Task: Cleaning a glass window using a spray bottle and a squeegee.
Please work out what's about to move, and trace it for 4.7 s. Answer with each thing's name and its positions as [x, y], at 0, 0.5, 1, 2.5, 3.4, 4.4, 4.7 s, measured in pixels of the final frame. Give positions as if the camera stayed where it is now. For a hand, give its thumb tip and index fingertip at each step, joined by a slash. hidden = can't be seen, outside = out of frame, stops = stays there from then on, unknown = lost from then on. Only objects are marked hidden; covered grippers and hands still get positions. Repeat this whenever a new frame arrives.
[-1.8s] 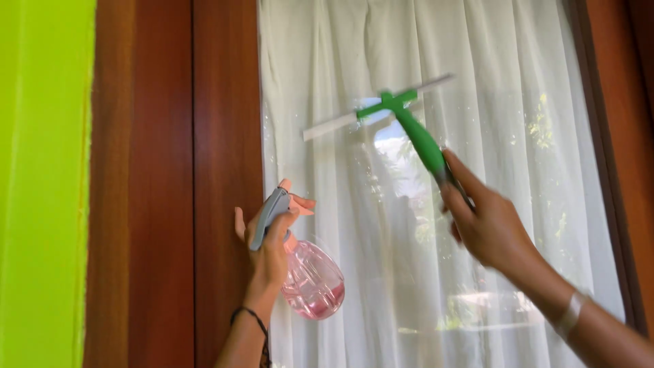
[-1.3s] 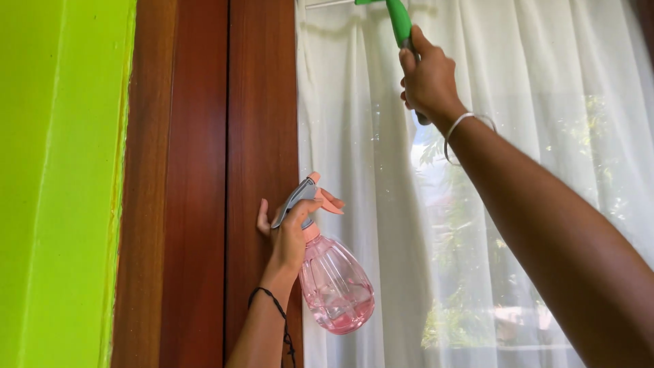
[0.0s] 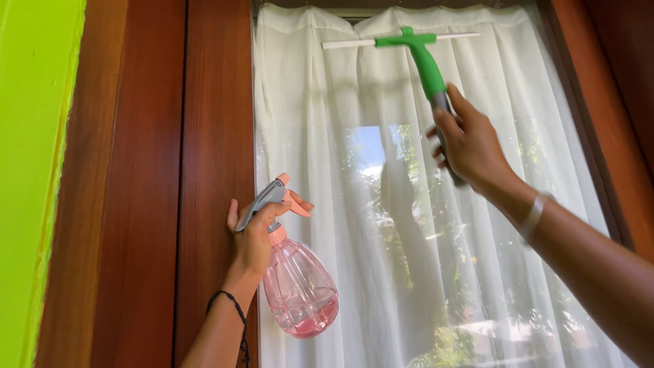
green squeegee: [423, 59] [399, 8] [369, 4] [332, 9] [354, 116] [445, 299] [430, 179]
pink spray bottle: [294, 271] [271, 271] [271, 264] [272, 262] [270, 276] [266, 285] [266, 280]
left hand: [283, 202]/[308, 222] [258, 203]/[286, 211] [257, 205]/[289, 213] [259, 205]/[290, 202] [264, 198]/[285, 197] [252, 218]/[277, 228] [253, 213]/[278, 227]
right hand: [438, 114]/[445, 82] [401, 36]/[407, 17] [372, 32]/[376, 17] [342, 39]/[347, 9] [393, 168]/[389, 139] outside/[507, 339] [493, 252]/[483, 214]

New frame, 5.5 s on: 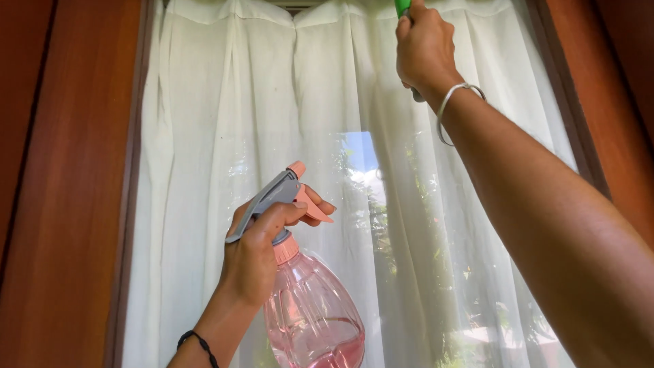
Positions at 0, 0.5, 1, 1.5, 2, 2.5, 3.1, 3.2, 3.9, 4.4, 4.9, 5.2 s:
green squeegee: [403, 7] [442, 56] [474, 172] [436, 107] [498, 328] [465, 106] [424, 3] [425, 7] [460, 102] [489, 267] [436, 114] [463, 163]
pink spray bottle: [306, 288] [318, 293] [330, 311] [335, 347] outside [365, 285] [329, 263] [325, 271] [324, 298] [340, 343] [338, 342] outside
left hand: [292, 206]/[321, 221] [295, 198]/[334, 213] [329, 210]/[352, 200] [327, 247]/[354, 217] [335, 291]/[362, 260] [332, 200]/[366, 200] [311, 192]/[342, 172] [304, 197]/[333, 165] [305, 210]/[343, 195] [324, 244]/[361, 217] [329, 245]/[358, 218] [392, 302]/[399, 263]
right hand: [411, 21]/[400, 31] [462, 105]/[464, 70] [516, 251]/[519, 208] [473, 157]/[471, 130] outside [524, 189]/[525, 140] [432, 19]/[433, 3] [435, 14]/[431, 21] [492, 177]/[504, 139] outside/[554, 328] [487, 191]/[490, 148] [511, 245]/[508, 281]

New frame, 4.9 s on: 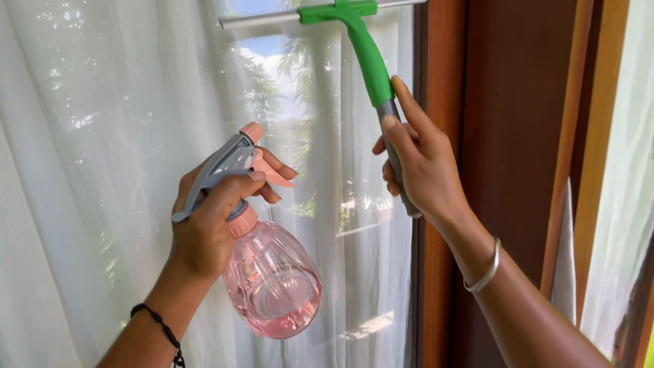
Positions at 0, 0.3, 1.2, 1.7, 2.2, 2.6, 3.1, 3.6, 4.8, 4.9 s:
green squeegee: [358, 34] [370, 85] [425, 272] [421, 186] [405, 261] [412, 309] [428, 179] [371, 181] [367, 221] [352, 219]
pink spray bottle: [263, 258] [305, 271] [384, 351] outside outside outside outside outside outside outside
left hand: [250, 178]/[275, 144] [304, 218]/[309, 181] [407, 358]/[399, 343] outside/[368, 365] outside outside/[377, 363] outside outside outside outside
right hand: [388, 125]/[397, 79] [393, 163]/[384, 188] [459, 341]/[458, 317] [438, 251]/[441, 224] [426, 327]/[434, 304] outside/[447, 355] [435, 229]/[439, 197] [393, 254]/[401, 221] [378, 261]/[381, 222] [364, 253]/[367, 216]

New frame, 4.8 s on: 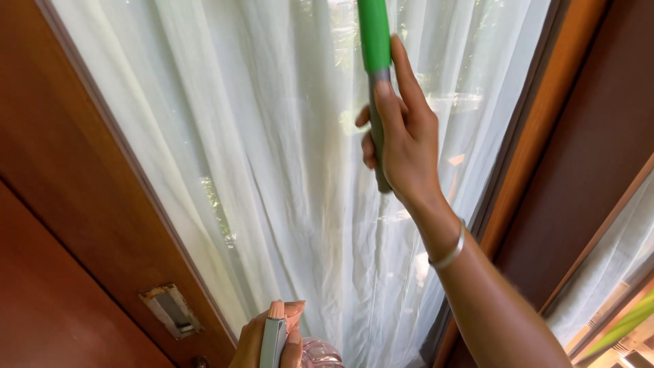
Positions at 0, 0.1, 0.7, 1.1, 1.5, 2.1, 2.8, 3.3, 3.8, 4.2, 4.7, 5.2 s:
green squeegee: [374, 31] [354, 27] [346, 195] [348, 194] [283, 27] [253, 41] [299, 192] [273, 48] [251, 168] [323, 265] [329, 122] [334, 124]
pink spray bottle: [291, 346] [290, 346] [284, 329] [293, 345] [276, 357] [262, 340] outside outside [290, 350] [292, 347] [307, 360] [308, 346]
left hand: [293, 337]/[291, 318] [292, 339]/[287, 317] [294, 327]/[292, 306] [295, 336]/[294, 306] [279, 348]/[279, 319] [268, 334]/[272, 313] [259, 348]/[263, 332] [273, 361]/[274, 339] [283, 334]/[286, 323] [285, 330]/[290, 322] [298, 337]/[296, 317] [306, 325]/[302, 300]
right hand: [383, 89]/[397, 40] [365, 77]/[378, 30] [365, 259]/[373, 230] [373, 273]/[382, 237] [288, 93]/[309, 35] [293, 144]/[303, 98] [339, 262]/[344, 220] [309, 133]/[313, 84] [315, 221]/[307, 192] [373, 286]/[362, 263] [374, 202]/[378, 161] [352, 197]/[350, 220]

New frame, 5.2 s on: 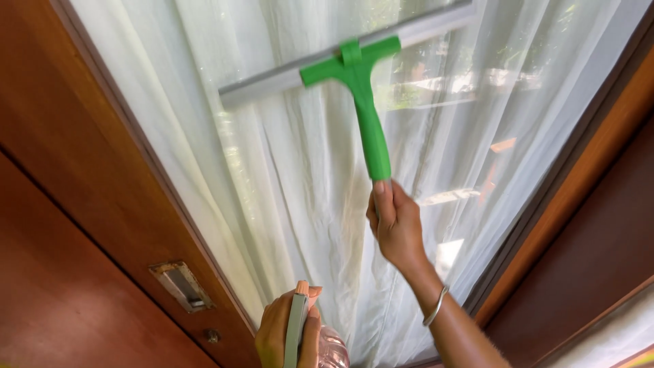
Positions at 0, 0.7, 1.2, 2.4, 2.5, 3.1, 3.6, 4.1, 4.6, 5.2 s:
green squeegee: [363, 96] [373, 240] outside [437, 213] [440, 195] outside [489, 109] [469, 167] [496, 69] [458, 220]
pink spray bottle: [316, 339] [299, 307] [336, 284] [397, 246] [378, 242] [372, 243] [390, 250] [420, 255] [417, 265] [438, 259]
left hand: [315, 316]/[314, 290] [312, 313]/[316, 293] [349, 290]/[349, 271] [406, 244]/[404, 220] [389, 247]/[390, 228] [381, 246]/[383, 231] [399, 255]/[401, 244] [421, 252]/[419, 231] [419, 260]/[419, 242] [437, 248]/[438, 226]
right hand: [377, 183]/[373, 208] [394, 300]/[390, 302] [526, 101]/[479, 109] [453, 265]/[454, 257] [462, 257]/[466, 250] outside [487, 183]/[480, 196] [480, 234]/[480, 234] [505, 171]/[495, 188] [466, 269]/[474, 274]

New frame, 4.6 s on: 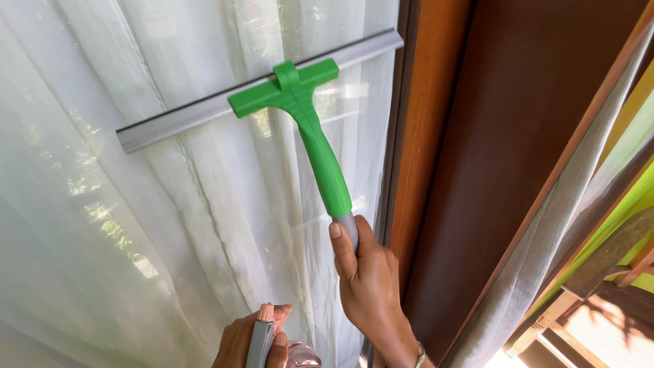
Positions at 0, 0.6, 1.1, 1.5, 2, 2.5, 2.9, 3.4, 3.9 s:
green squeegee: [306, 118] [337, 260] [313, 183] [339, 254] [348, 278] [338, 222] [350, 272] [359, 283] [344, 214]
pink spray bottle: [279, 346] [289, 345] outside outside outside outside outside outside outside
left hand: [281, 340]/[280, 314] [287, 329]/[286, 301] [270, 357]/[272, 329] [277, 355]/[278, 329] outside/[275, 341] outside/[257, 355] outside/[264, 355] outside outside
right hand: [335, 229]/[338, 244] [350, 317]/[362, 315] [342, 275]/[347, 280] [352, 322]/[357, 321] [364, 351]/[368, 353] [348, 295]/[344, 316] [348, 332]/[341, 355] [365, 359]/outside [348, 288]/[342, 311]

